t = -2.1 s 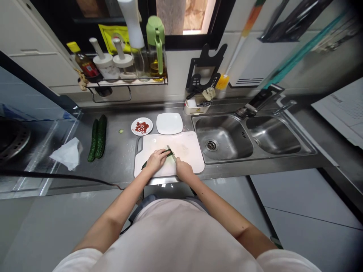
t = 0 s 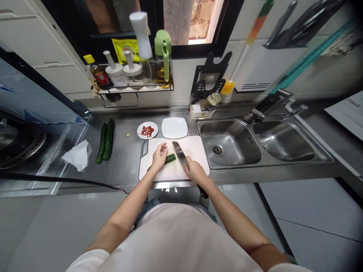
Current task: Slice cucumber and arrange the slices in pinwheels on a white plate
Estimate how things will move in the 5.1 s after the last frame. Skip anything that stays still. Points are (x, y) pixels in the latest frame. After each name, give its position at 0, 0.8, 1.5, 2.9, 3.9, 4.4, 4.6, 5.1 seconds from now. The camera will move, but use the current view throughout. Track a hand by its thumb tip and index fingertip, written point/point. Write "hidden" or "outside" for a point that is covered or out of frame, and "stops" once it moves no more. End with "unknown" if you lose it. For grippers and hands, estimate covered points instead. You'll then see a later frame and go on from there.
small cucumber end piece: hidden (172, 156) (131, 140) (123, 132) stops
thin cucumber slice: hidden hidden hidden (169, 154) (157, 145) (152, 142) stops
left hand: (167, 148)/(167, 143) (174, 155)/(175, 153) (133, 139)/(131, 139) (168, 149)/(169, 149) unknown
right hand: (186, 165)/(186, 162) (184, 162)/(183, 161) (184, 162)/(184, 161) (180, 161)/(179, 160) (186, 162)/(185, 160) stops

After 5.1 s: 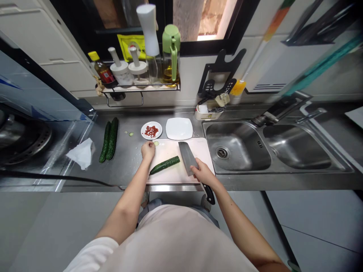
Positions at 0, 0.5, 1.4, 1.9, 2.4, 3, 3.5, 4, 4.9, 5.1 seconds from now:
cleaver with black handle: (191, 165) (189, 163) (185, 162) (184, 162) (184, 163) (183, 164) (183, 164) (181, 161) stops
left hand: (152, 145)/(154, 143) (174, 159)/(175, 158) (176, 161)/(179, 159) stops
right hand: (191, 166)/(191, 165) (190, 166)/(189, 163) (189, 169)/(188, 165) (188, 170)/(187, 166) (188, 173)/(186, 169) (190, 175)/(186, 171) (188, 173)/(185, 169) (187, 171)/(184, 166) (187, 172)/(184, 169) (186, 168)/(182, 164)

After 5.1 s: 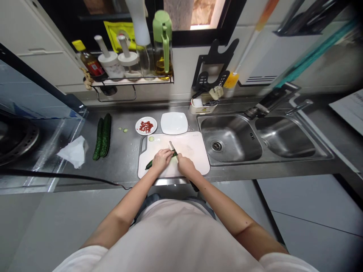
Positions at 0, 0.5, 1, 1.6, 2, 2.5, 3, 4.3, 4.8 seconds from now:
right hand: (182, 162)/(178, 158) (181, 161)/(178, 157) (179, 158)/(176, 154) (180, 161)/(177, 157) (183, 169)/(180, 165) (180, 162)/(177, 158) (178, 159)/(176, 155) (181, 163)/(179, 159) (184, 169)/(181, 165)

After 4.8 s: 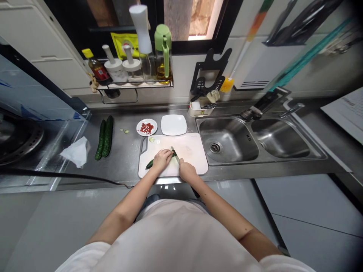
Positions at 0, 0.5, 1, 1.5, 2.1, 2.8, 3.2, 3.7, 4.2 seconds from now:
cleaver with black handle: (179, 159) (183, 162) (185, 156) (187, 160) (186, 161) (190, 157) (191, 157) (190, 155) (197, 149)
thin cucumber slice: hidden (181, 159) (183, 154) (180, 155) (177, 155) (155, 142) stops
left hand: (172, 155)/(174, 153) (171, 153)/(173, 150) (162, 150)/(166, 147) (178, 155)/(176, 150) (176, 154)/(176, 154) (155, 143)/(154, 141) (152, 140)/(152, 137) (154, 140)/(153, 140) (155, 145)/(155, 144)
right hand: (183, 168)/(181, 164) (188, 169)/(186, 166) (191, 163)/(186, 156) (187, 163)/(185, 158) (186, 163)/(182, 159) (196, 162)/(192, 158) (196, 162)/(193, 158) (196, 161)/(193, 157) (196, 154)/(196, 156)

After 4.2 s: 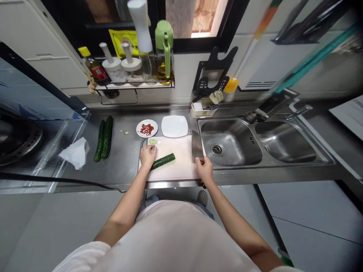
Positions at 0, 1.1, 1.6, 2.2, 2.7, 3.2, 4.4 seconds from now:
cleaver with black handle: (198, 153) (179, 158) (178, 158) (179, 160) (181, 164) (177, 160) (178, 162)
left hand: (155, 147)/(155, 146) (171, 158)/(174, 156) stops
right hand: (197, 158)/(197, 159) (182, 163)/(182, 162) (182, 164)/(181, 163) (182, 167)/(181, 166) (186, 174)/(183, 172) (183, 168)/(180, 165) (183, 170)/(181, 167)

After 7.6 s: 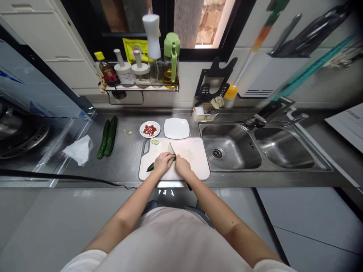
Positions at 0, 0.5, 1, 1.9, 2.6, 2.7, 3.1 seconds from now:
cleaver with black handle: (175, 155) (178, 162) (182, 168) (186, 165) stops
right hand: (179, 163)/(177, 159) (183, 172)/(181, 168) (188, 179)/(185, 175) (191, 173)/(189, 171) (193, 167)/(188, 158) stops

